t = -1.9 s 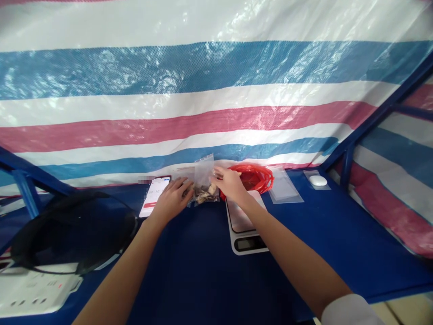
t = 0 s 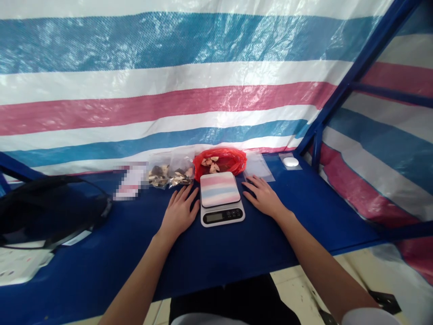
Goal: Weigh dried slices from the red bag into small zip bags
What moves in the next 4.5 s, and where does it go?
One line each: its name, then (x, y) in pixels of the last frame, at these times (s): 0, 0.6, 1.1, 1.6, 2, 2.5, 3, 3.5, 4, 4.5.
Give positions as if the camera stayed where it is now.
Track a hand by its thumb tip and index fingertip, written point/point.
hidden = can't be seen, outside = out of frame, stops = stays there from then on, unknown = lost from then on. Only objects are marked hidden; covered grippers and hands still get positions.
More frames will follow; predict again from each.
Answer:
small clear zip bag: (258, 166) (258, 166) (258, 166) (258, 166) (258, 166) (256, 168) (255, 168) (258, 170) (227, 182) (217, 182)

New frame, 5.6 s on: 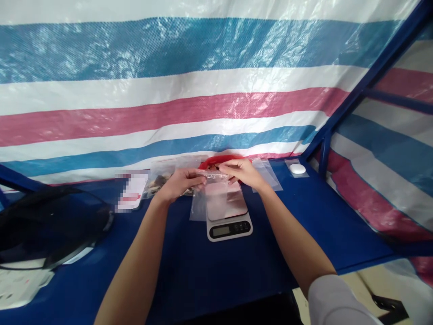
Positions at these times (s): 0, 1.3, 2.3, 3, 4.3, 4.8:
small clear zip bag: (209, 195) (214, 189) (218, 191) (222, 186) stops
left hand: (210, 180)/(210, 179) (220, 173)/(216, 181) (217, 178)/(212, 185) unknown
right hand: (220, 170)/(217, 168) (219, 177)/(220, 182) (226, 177)/(226, 180) (226, 175)/(226, 178) (221, 178)/(223, 185) (220, 176)/(217, 177)

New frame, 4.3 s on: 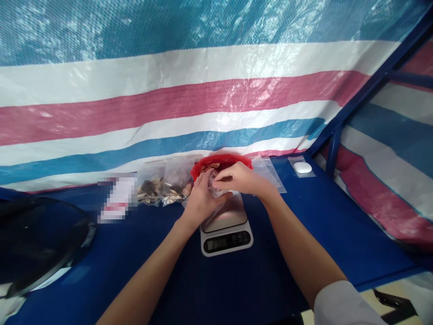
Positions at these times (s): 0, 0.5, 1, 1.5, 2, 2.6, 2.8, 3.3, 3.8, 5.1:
small clear zip bag: (215, 197) (213, 198) (212, 198) (198, 196) (195, 196) (197, 197) (198, 197) (198, 199) (198, 199) (206, 202)
handful of dried slices: hidden hidden hidden hidden hidden hidden hidden hidden (218, 171) (217, 180)
left hand: (228, 194)/(216, 169) (227, 189)/(217, 169) (226, 187)/(215, 170) (212, 177)/(201, 165) (209, 177)/(200, 164) (212, 179)/(204, 166) (212, 179)/(204, 166) (213, 180)/(205, 167) (212, 180)/(205, 167) (223, 192)/(218, 172)
right hand: (215, 185)/(218, 192) (214, 182)/(211, 184) (219, 177)/(217, 179) (217, 172)/(217, 173) (206, 180)/(212, 177) (215, 176)/(214, 174) (218, 177)/(215, 175) (223, 175)/(218, 172) (222, 173)/(214, 166) (217, 184)/(207, 188)

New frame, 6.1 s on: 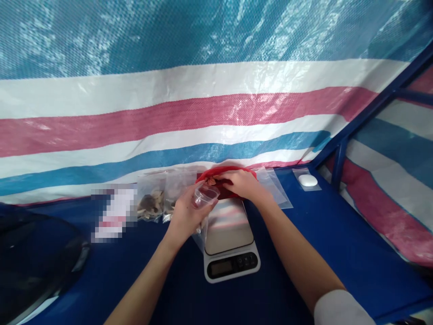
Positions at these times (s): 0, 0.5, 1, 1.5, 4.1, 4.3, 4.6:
small clear zip bag: (204, 215) (196, 212) (192, 214) (192, 215) (192, 215) (192, 215) (200, 216)
handful of dried slices: (201, 231) (195, 229) (193, 227) (192, 228) (193, 227) (193, 227) (197, 230)
left hand: (217, 199)/(208, 182) (210, 195)/(201, 179) (206, 195)/(198, 178) (205, 194)/(197, 178) (206, 194)/(199, 179) (205, 194)/(199, 178) (214, 201)/(208, 182)
right hand: (225, 183)/(215, 178) (213, 183)/(209, 181) (207, 184)/(206, 183) (209, 186)/(206, 184) unknown

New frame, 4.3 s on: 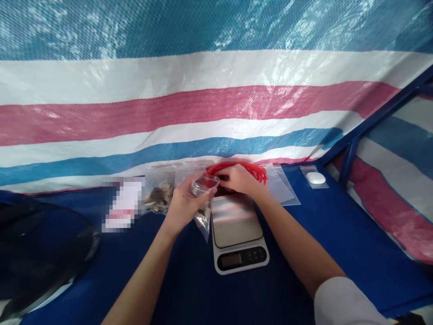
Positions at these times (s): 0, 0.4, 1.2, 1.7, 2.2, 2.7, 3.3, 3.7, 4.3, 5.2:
small clear zip bag: (203, 209) (211, 210) (214, 212) (229, 210) (240, 216) (239, 212) stops
handful of dried slices: (203, 220) (207, 224) hidden hidden (227, 214) (225, 211) stops
handful of dried slices: (223, 179) (233, 177) hidden hidden (239, 209) (240, 205) stops
left hand: (217, 188)/(210, 172) (226, 195)/(219, 176) (231, 202)/(222, 174) (234, 211)/(227, 183) (230, 225)/(229, 204) (215, 228)/(214, 208) (208, 238)/(205, 216) (208, 236)/(205, 216) unknown
right hand: (220, 179)/(213, 176) (228, 184)/(218, 178) (222, 197)/(213, 197) (244, 203)/(237, 200) (261, 210)/(255, 204) (273, 202)/(267, 197) (273, 218)/(266, 203) stops

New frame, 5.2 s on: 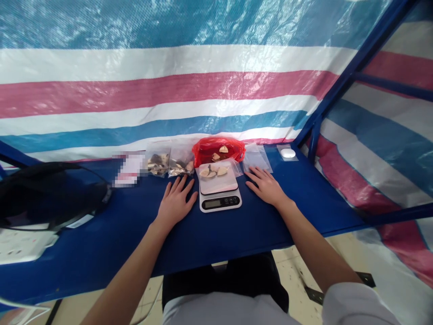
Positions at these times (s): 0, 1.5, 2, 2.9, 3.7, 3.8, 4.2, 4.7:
small clear zip bag: (218, 171) (221, 175) (219, 174) (220, 174) (219, 178) (219, 179) (221, 181) (219, 183)
handful of dried slices: (208, 173) (214, 176) (215, 176) (216, 186) (220, 191) (220, 193) (224, 196) (222, 197)
handful of dried slices: (221, 171) (223, 174) (223, 172) (222, 176) (226, 181) (226, 183) (230, 186) (228, 188)
left hand: (195, 193)/(195, 180) (210, 182)/(214, 174) (213, 166)/(216, 160) (216, 160)/(214, 162) (212, 158)/(211, 161) (211, 160)/(210, 162) (209, 165)/(209, 168) (209, 167)/(208, 169)
right hand: (248, 182)/(244, 173) (235, 175)/(236, 170) (231, 168)/(228, 164) (232, 154)/(230, 151) (227, 158)/(227, 160) (227, 159)/(228, 161) (229, 161)/(230, 163) (229, 163)/(229, 165)

